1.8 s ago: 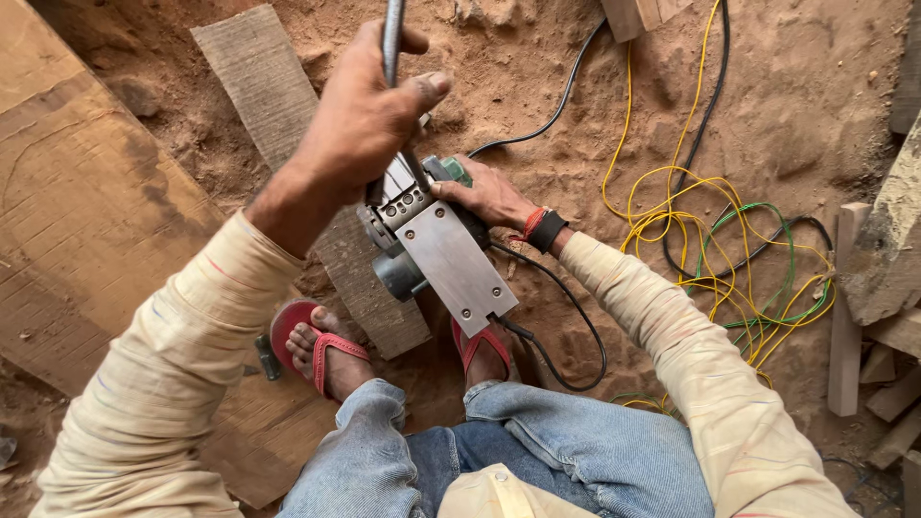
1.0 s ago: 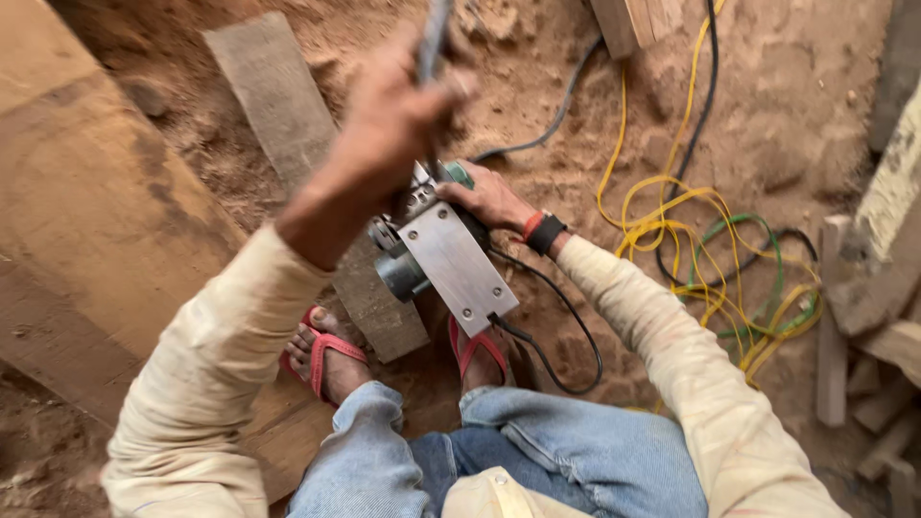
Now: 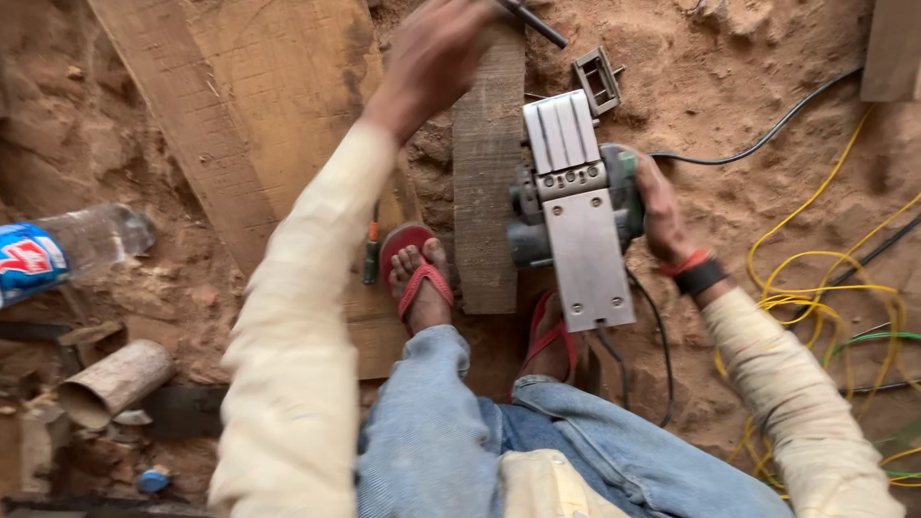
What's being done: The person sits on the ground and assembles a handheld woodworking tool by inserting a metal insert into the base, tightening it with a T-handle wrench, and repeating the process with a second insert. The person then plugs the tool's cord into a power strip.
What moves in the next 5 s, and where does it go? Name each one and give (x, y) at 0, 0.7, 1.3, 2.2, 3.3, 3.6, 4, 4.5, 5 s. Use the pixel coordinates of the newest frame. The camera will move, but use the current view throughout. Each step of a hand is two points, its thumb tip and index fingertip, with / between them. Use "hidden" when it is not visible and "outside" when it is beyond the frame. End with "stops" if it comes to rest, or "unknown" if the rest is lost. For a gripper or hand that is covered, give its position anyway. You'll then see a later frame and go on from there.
green electric hand planer: (576, 216) (537, 223) (576, 220) outside hidden hidden hidden outside outside
green and orange screwdriver: (371, 252) (368, 186) (527, 98) (515, 111) stops
black planer power cord: (662, 345) (662, 345) (662, 345) (917, 247) hidden hidden hidden outside outside
right hand: (612, 180)/(609, 176) (556, 245)/(542, 238) (591, 231)/(573, 212) outside unknown

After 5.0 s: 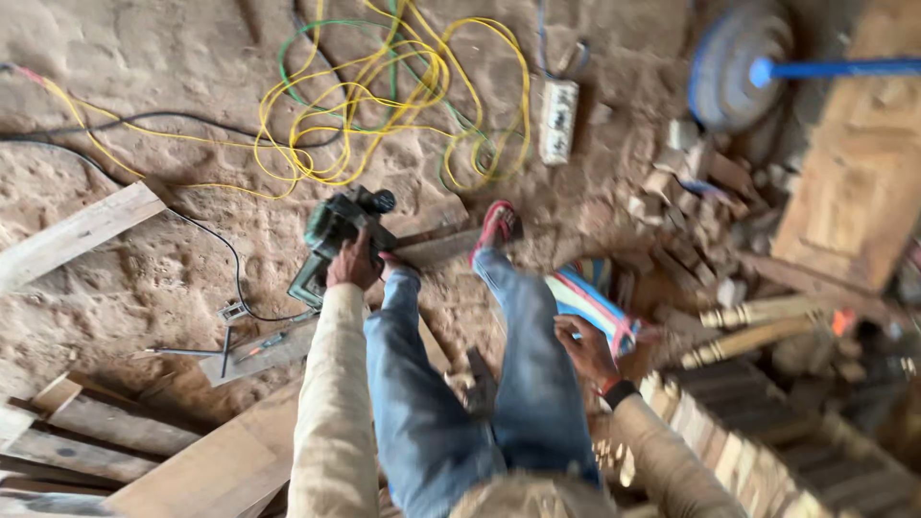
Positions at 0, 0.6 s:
green electric hand planer: (343, 242) (289, 249)
black planer power cord: (227, 252) (235, 234)
left hand: (391, 253)/(370, 201) (320, 252)/(295, 219)
right hand: (548, 322)/(547, 309) (465, 167)/(467, 157)

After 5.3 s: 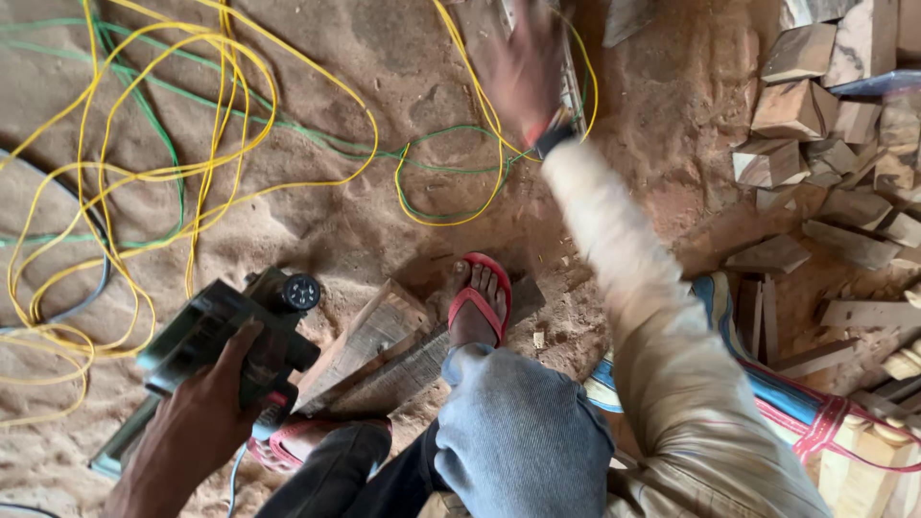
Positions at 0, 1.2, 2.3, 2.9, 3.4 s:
black planer power cord: (235, 482) (236, 469) outside outside outside
left hand: (276, 395)/(249, 321) (264, 396)/(251, 313) (277, 390)/(251, 285) (274, 390)/(250, 289) (252, 386)/(218, 285)
right hand: (458, 30)/outside (541, 2)/outside outside (504, 31)/outside (434, 226)/(432, 177)

